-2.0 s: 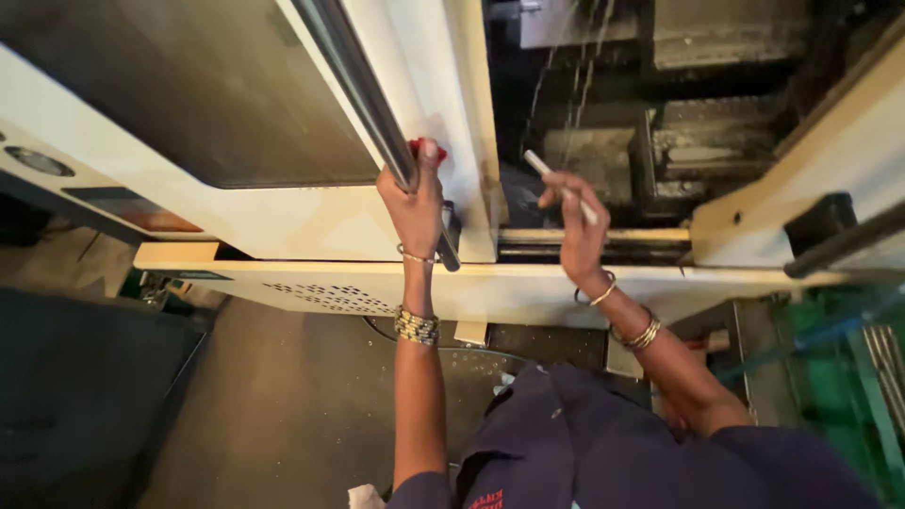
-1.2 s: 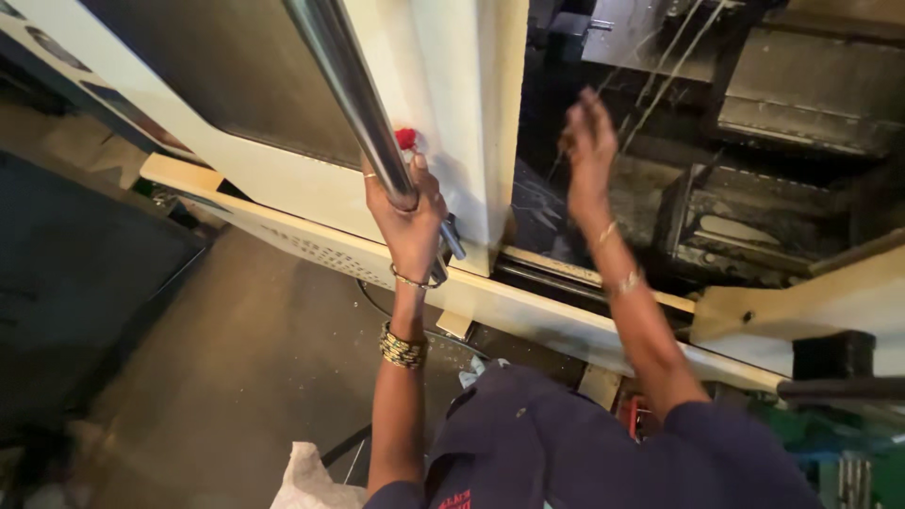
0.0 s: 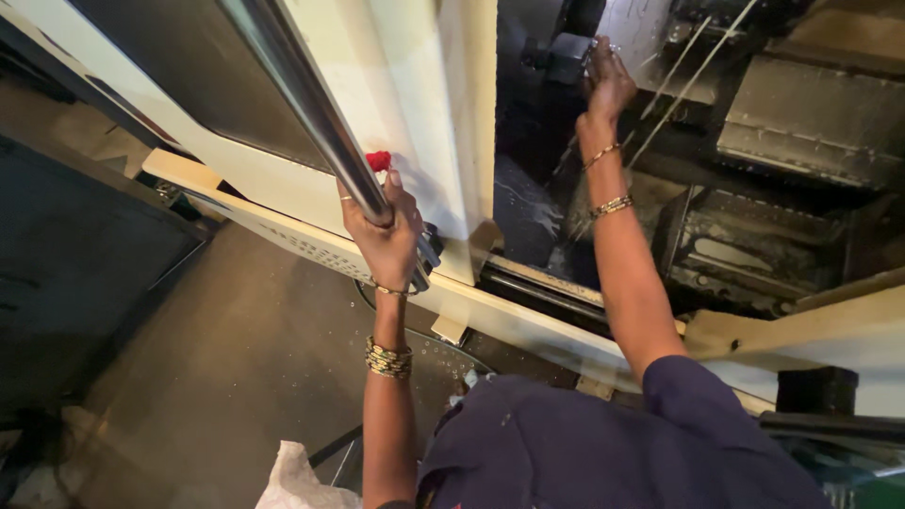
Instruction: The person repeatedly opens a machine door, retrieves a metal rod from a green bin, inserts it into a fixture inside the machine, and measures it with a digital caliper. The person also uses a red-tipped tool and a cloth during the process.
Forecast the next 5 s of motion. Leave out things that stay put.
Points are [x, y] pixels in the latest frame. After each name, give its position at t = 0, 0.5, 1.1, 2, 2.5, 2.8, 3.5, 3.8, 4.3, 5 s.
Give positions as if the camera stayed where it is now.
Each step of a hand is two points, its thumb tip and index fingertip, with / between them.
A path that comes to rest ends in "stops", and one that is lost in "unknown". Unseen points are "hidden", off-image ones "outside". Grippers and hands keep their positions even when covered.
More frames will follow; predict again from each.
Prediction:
cream sliding machine door with window: [283, 120] [271, 111] [264, 117] [248, 121] [258, 113] [252, 118] [315, 193] [326, 203] [409, 225] [578, 293]
hollow metal rod: [424, 249] [416, 255] [416, 260] [394, 245] [388, 242] [373, 257] [337, 265] [364, 277] [492, 336] [768, 489]
shiny metal rod: [601, 49] [611, 53] [624, 58] [635, 70] [628, 77] [610, 90] [610, 90] [610, 90] [610, 90] hidden
left hand: [399, 175]/[383, 161] [396, 185]/[377, 172] [390, 194]/[366, 179] [361, 183]/[335, 173] [357, 192]/[337, 182] [348, 200]/[329, 188] [310, 212]/[303, 199] [330, 219]/[325, 204] [489, 268]/[473, 250] [834, 431]/[824, 398]
right hand: [607, 25]/[596, 23] [627, 36]/[622, 31] [629, 29]/[630, 22] [641, 46]/[638, 42] [635, 47]/[630, 46] [601, 83]/[602, 80] outside outside outside [750, 480]/[760, 448]

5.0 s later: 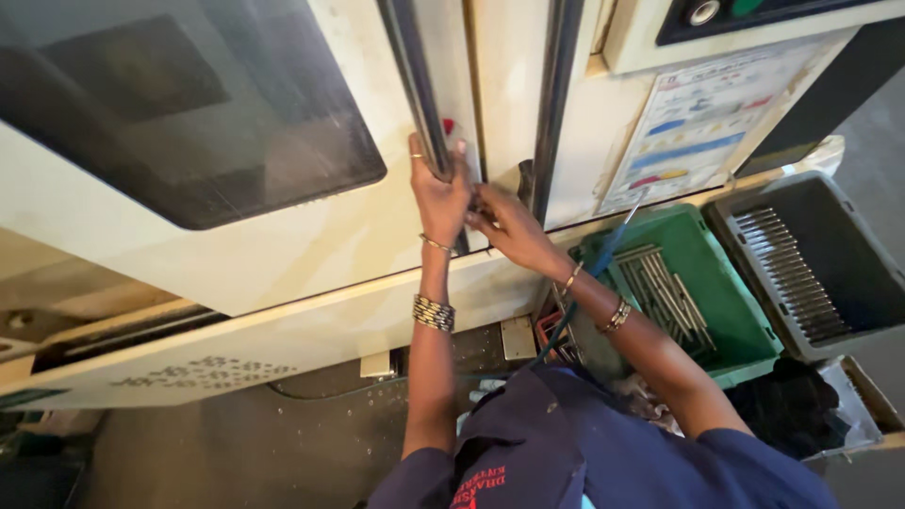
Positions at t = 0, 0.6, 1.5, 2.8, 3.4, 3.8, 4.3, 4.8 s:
cream sliding machine door with window: [240, 141] [277, 95] [295, 349] stops
hollow metal rod: [475, 212] [530, 232] [549, 303] [685, 407] [676, 384] [621, 389] [561, 397] [467, 507]
left hand: [459, 144]/[444, 129] [461, 151]/[451, 141] [480, 145]/[456, 129] [485, 185]/[420, 153] [512, 486]/[462, 453] outside outside [538, 456]/[542, 432]
right hand: [467, 216]/[466, 197] [535, 255]/[523, 245] [554, 320]/[543, 306] [672, 415]/[670, 401] [660, 388]/[668, 377] [637, 374]/[608, 362] [571, 381]/[549, 382] outside

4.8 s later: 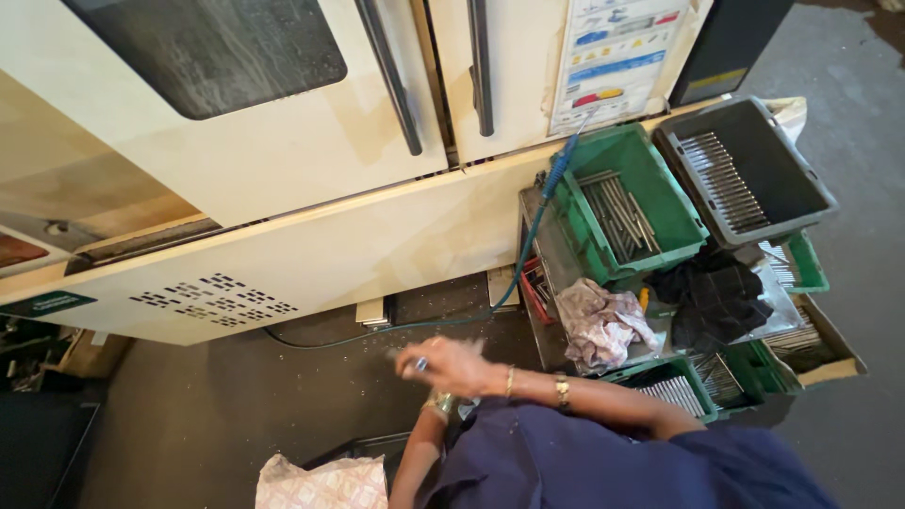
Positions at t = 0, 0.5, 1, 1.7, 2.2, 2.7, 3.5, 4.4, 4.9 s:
hollow metal rod: [420, 365] [420, 377] [431, 364] [592, 218] [615, 218] [613, 218] stops
left hand: [491, 344]/[493, 321] [516, 330]/[515, 322] [504, 338]/[510, 325] [459, 400]/[447, 398] [437, 417]/[429, 415] [420, 399]/[414, 397] [401, 145]/[340, 108] [434, 43]/[443, 59] [432, 33]/[435, 52]
right hand: [407, 373]/[403, 368] [414, 387]/[406, 381] [424, 368]/[420, 359] [587, 198]/[598, 201] [593, 183]/[609, 206] [592, 179]/[616, 201] [583, 185]/[610, 197] [594, 192]/[612, 217] [590, 186]/[611, 210]

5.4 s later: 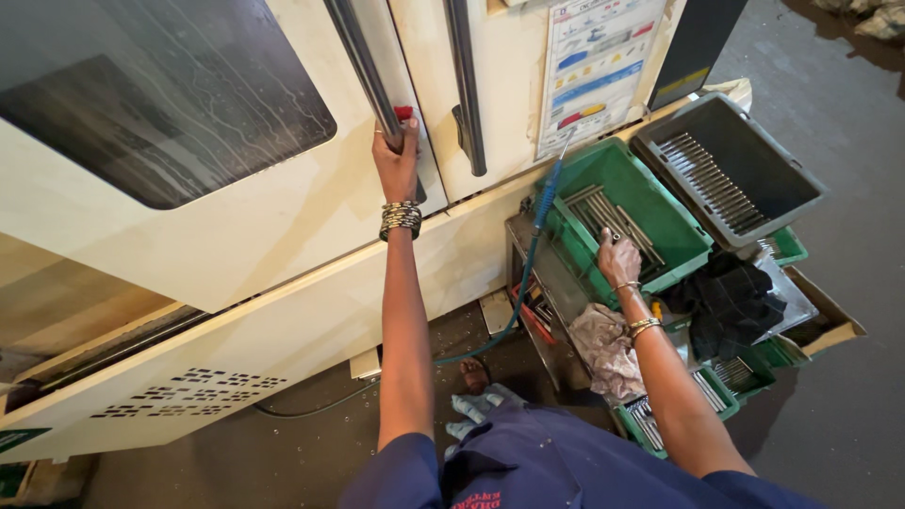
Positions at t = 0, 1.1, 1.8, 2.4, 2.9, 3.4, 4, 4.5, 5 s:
cream sliding machine door with window: [205, 134] [205, 134] [205, 134] [205, 134] [197, 102] [134, 118] [49, 194] outside outside
hollow metal rod: [615, 238] [615, 237] [616, 236] [622, 242] [634, 252] [640, 250] [480, 204] [283, 71] [273, 43]
shiny metal rod: hidden hidden hidden hidden hidden hidden hidden [248, 64] [240, 26]
left hand: [419, 92]/[408, 91] [419, 97]/[408, 97] [408, 88]/[408, 103] [413, 112]/[421, 120] [432, 135]/[431, 166] [378, 160]/[375, 190] [163, 128]/[187, 142] [68, 174]/[95, 187] [45, 196]/[76, 212]
right hand: [598, 211]/[614, 235] [599, 214]/[616, 223] [601, 214]/[618, 233] [611, 224]/[626, 240] [619, 232]/[636, 250] [624, 221]/[642, 239] [480, 217]/[484, 215] [251, 34]/[245, 45] outside/[262, 14]

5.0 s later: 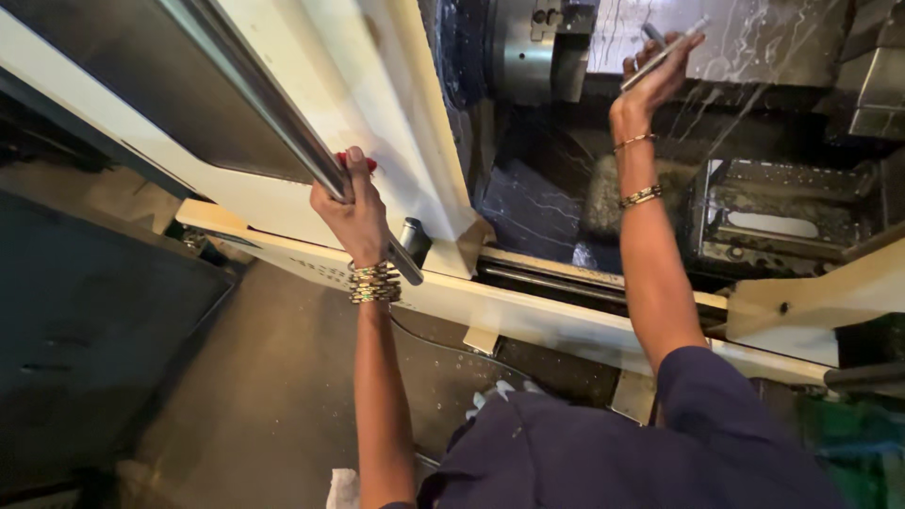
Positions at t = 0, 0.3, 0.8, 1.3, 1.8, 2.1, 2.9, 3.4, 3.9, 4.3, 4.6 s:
cream sliding machine door with window: [240, 113] [241, 116] [238, 129] [237, 143] [241, 149] [245, 147] [279, 113] [323, 166] [341, 159] [379, 158] [448, 156]
hollow metal rod: [662, 55] [651, 43] [667, 61] [625, 53] [626, 54] [624, 54] [618, 241] outside outside outside outside
shiny metal rod: [655, 35] [616, 42] [613, 38] [603, 34] [605, 31] [604, 32] [588, 39] [579, 43] [579, 43] [579, 43] hidden
left hand: [353, 149]/[366, 168] [343, 149]/[355, 168] [344, 152]/[358, 172] [331, 151]/[342, 171] [337, 145]/[352, 170] [345, 143]/[358, 168] [367, 160]/[373, 167] [326, 131]/[337, 160] [357, 144]/[369, 172] [453, 157]/[452, 174] [573, 184]/[568, 195]
right hand: [723, 9]/[678, 11] outside/[631, 19] [647, 7]/[647, 12] [596, 51]/[613, 10] [594, 57]/[598, 33] [594, 65]/[597, 36] [606, 242]/[610, 215] outside outside outside outside

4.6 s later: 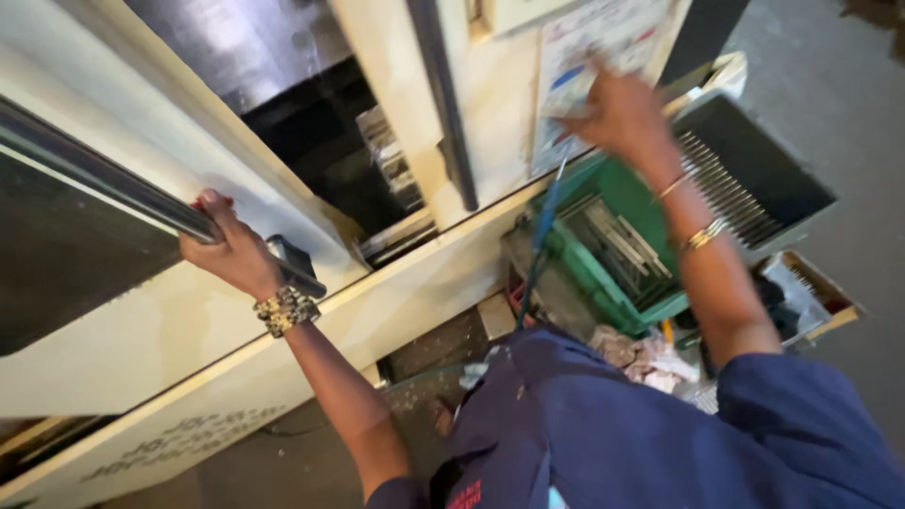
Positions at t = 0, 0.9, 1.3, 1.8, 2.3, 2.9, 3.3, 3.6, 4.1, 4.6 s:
cream sliding machine door with window: [134, 247] [150, 168] [146, 161] [158, 192] stops
hollow metal rod: [583, 116] [518, 283] [498, 296] [484, 306] [439, 347] [430, 359] [416, 367] [400, 377] [411, 371] [390, 389]
left hand: [207, 192]/[222, 203] [349, 145]/[360, 162] [367, 169]/[357, 171] [468, 300]/[446, 282] [433, 350]/[417, 334] [422, 370]/[411, 359] [406, 382]/[392, 361] [398, 384]/[379, 365] [402, 381]/[379, 366] [383, 408]/[356, 383]
right hand: [562, 126]/[580, 73] [509, 291]/[517, 283] [496, 306]/[491, 294] [484, 315]/[481, 305] [443, 358]/[446, 339] [438, 372]/[437, 354] [419, 383]/[417, 367] [405, 391]/[411, 372] [415, 385]/[412, 364] [399, 397]/[397, 381]

